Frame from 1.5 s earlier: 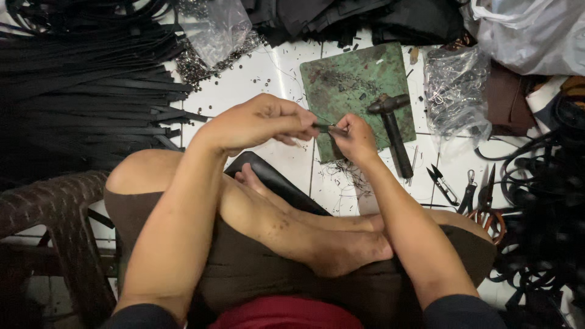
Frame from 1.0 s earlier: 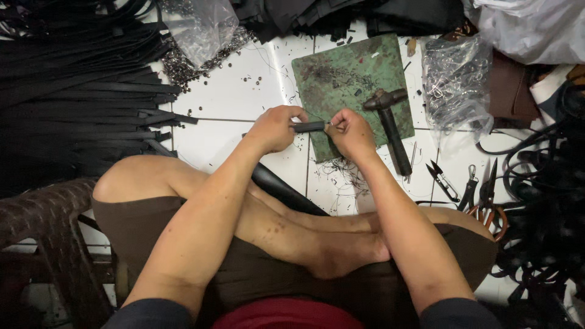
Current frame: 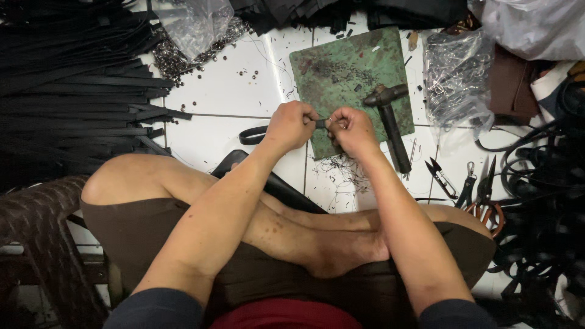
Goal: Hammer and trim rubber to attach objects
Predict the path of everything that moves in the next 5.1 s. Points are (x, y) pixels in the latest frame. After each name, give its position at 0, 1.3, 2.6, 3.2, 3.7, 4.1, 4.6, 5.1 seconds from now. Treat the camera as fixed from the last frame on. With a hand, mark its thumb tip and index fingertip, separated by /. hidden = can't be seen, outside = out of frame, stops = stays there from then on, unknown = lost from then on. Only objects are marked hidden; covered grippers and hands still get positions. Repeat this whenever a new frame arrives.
thin metal punch rod: (413, 151) (413, 151) (413, 151) (413, 151) (419, 150) (424, 149) (431, 149) (374, 121)
right hand: (329, 125)/(327, 123) (337, 126)/(339, 120) (331, 130)/(330, 120) (331, 131)/(329, 120) (407, 125)/(410, 121) (415, 158)/(419, 159) (436, 146)/(438, 133) (375, 118)/(369, 116)

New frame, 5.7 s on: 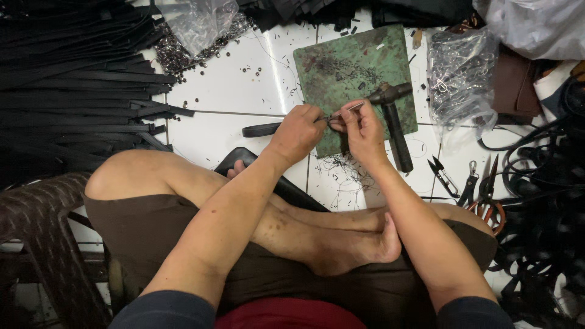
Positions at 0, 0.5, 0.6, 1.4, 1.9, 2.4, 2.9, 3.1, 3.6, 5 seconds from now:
black strap loop with metal clasp: (271, 129) (271, 129) (270, 129) (271, 130) (270, 131) (272, 131) (271, 128) (272, 128) (278, 170) (285, 164)
hammer: (393, 119) (393, 119) (393, 119) (393, 119) (393, 110) (371, 139) (410, 109) (408, 111) (409, 125) (409, 125)
thin metal punch rod: (347, 111) (340, 115) (340, 115) (334, 117) (331, 122) (334, 121) hidden hidden hidden hidden
left hand: (322, 126)/(319, 129) (321, 126)/(318, 129) (322, 125)/(318, 129) (342, 117)/(343, 115) (333, 124)/(335, 124) (324, 127)/(332, 124) (321, 124)/(320, 114) (320, 122)/(317, 113) (358, 170)/(352, 172) (305, 128)/(305, 130)
right hand: (346, 109)/(344, 109) (343, 111)/(339, 112) (341, 112)/(338, 113) (333, 121)/(333, 114) (393, 123)/(395, 122) (382, 161)/(381, 131) (409, 120)/(417, 102) (408, 124)/(416, 104) (363, 175)/(357, 176) (367, 118)/(372, 114)

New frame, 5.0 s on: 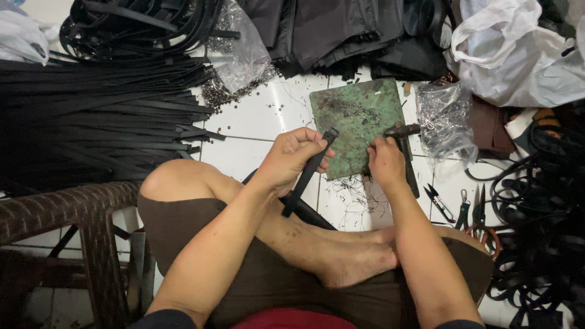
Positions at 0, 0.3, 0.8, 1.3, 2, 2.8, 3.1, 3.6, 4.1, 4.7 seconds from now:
black strap loop with metal clasp: (309, 170) (310, 181) (289, 193) (144, 18) hidden hidden hidden hidden hidden hidden
black rubber strip: hidden hidden hidden hidden hidden (141, 163) (294, 148) (359, 200) (371, 206) (360, 211)
left hand: (326, 142)/(325, 145) (335, 154)/(334, 155) (329, 172)/(334, 169) outside (100, 89)/(105, 94) (136, 149)/(133, 144) (277, 156)/(285, 152) (360, 203)/(362, 200) (366, 209)/(369, 205) (362, 224)/(359, 207)
right hand: (370, 149)/(374, 147) (360, 143)/(336, 141) (362, 164)/(360, 152) (313, 209)/(310, 199) (308, 214)/(306, 206) (311, 212)/(308, 203) (341, 196)/(340, 184) (391, 202)/(387, 201) (457, 223)/(465, 218) (473, 226)/(484, 222)

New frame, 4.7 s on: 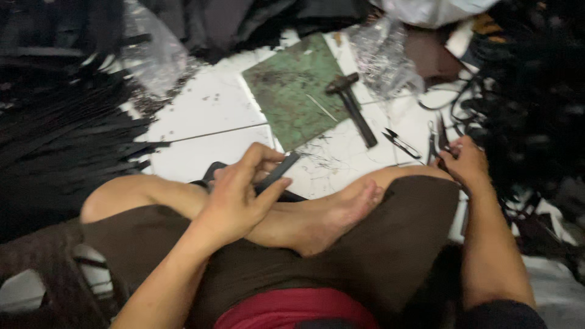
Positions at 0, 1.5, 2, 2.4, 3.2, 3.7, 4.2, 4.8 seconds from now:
black rubber strip: (282, 168) (277, 176) (272, 185) (273, 184) (282, 173) (284, 180) (288, 186) (284, 188)
black thread snips: (402, 143) (353, 174) (323, 183) (334, 182) (333, 181) (325, 187) (336, 184) (351, 168)
left hand: (288, 180)/(280, 164) (283, 184)/(281, 174) (284, 190)/(280, 181) (281, 191)/(279, 174) (273, 183)/(283, 180) (278, 184)/(282, 190) (281, 188)/(285, 192) (274, 191)/(286, 201)
right hand: (442, 153)/(453, 146) (359, 188)/(353, 162) (315, 193)/(314, 163) (321, 189)/(317, 165) (322, 185)/(323, 162) (313, 196)/(312, 163) (314, 192)/(317, 164) (334, 164)/(330, 161)

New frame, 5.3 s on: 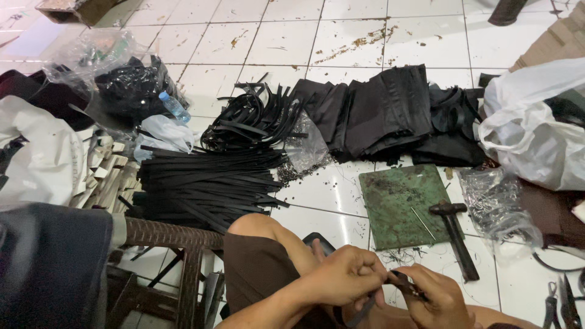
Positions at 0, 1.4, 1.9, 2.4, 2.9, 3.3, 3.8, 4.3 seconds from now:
black rubber strip: (366, 309) (390, 275) (385, 268) (321, 185) (347, 199) (360, 208) (364, 216) (367, 220)
black thread snips: (408, 287) (408, 294) (441, 285) (498, 284) (492, 283) stops
metal swivel clasp: hidden hidden hidden hidden hidden (524, 246) (538, 252) (524, 242)
left hand: (380, 279)/(385, 289) (382, 272)/(385, 281) (379, 265)/(379, 275) (320, 196)/(321, 177) (341, 199)/(348, 202) (356, 208)/(357, 215) (361, 219)/(362, 222) (363, 222)/(365, 225)
right hand: (402, 286)/(394, 274) (416, 300)/(389, 305) (446, 279)/(430, 282) (492, 280)/(495, 282) (504, 242)/(510, 243) (517, 246)/(521, 244) (541, 249)/(543, 249) (530, 244)/(536, 238)

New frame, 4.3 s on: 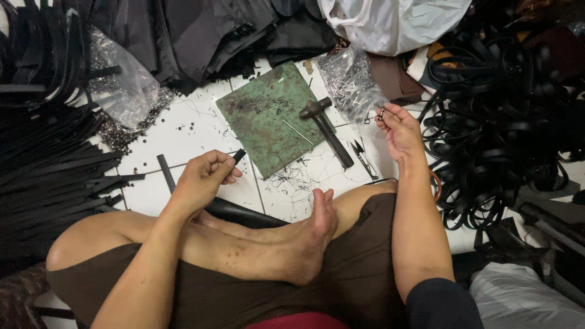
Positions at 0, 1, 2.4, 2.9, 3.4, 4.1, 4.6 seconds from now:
black rubber strip: (237, 157) (243, 170) (245, 195) (251, 185) (260, 183) (257, 179) (266, 179)
metal swivel clasp: (378, 114) (257, 166) (251, 184) (268, 174) (268, 177) (258, 177) (272, 176)
left hand: (234, 162)/(237, 163) (254, 170)/(259, 164) (263, 202)/(258, 219) (248, 192)/(250, 201) (258, 191)/(261, 198) (259, 183)/(262, 191) (270, 184)/(272, 179)
right hand: (383, 114)/(386, 106) (257, 150)/(256, 148) (262, 178)/(262, 165) (277, 170)/(278, 162) (276, 177)/(271, 169) (266, 184)/(265, 180) (273, 181)/(274, 175)

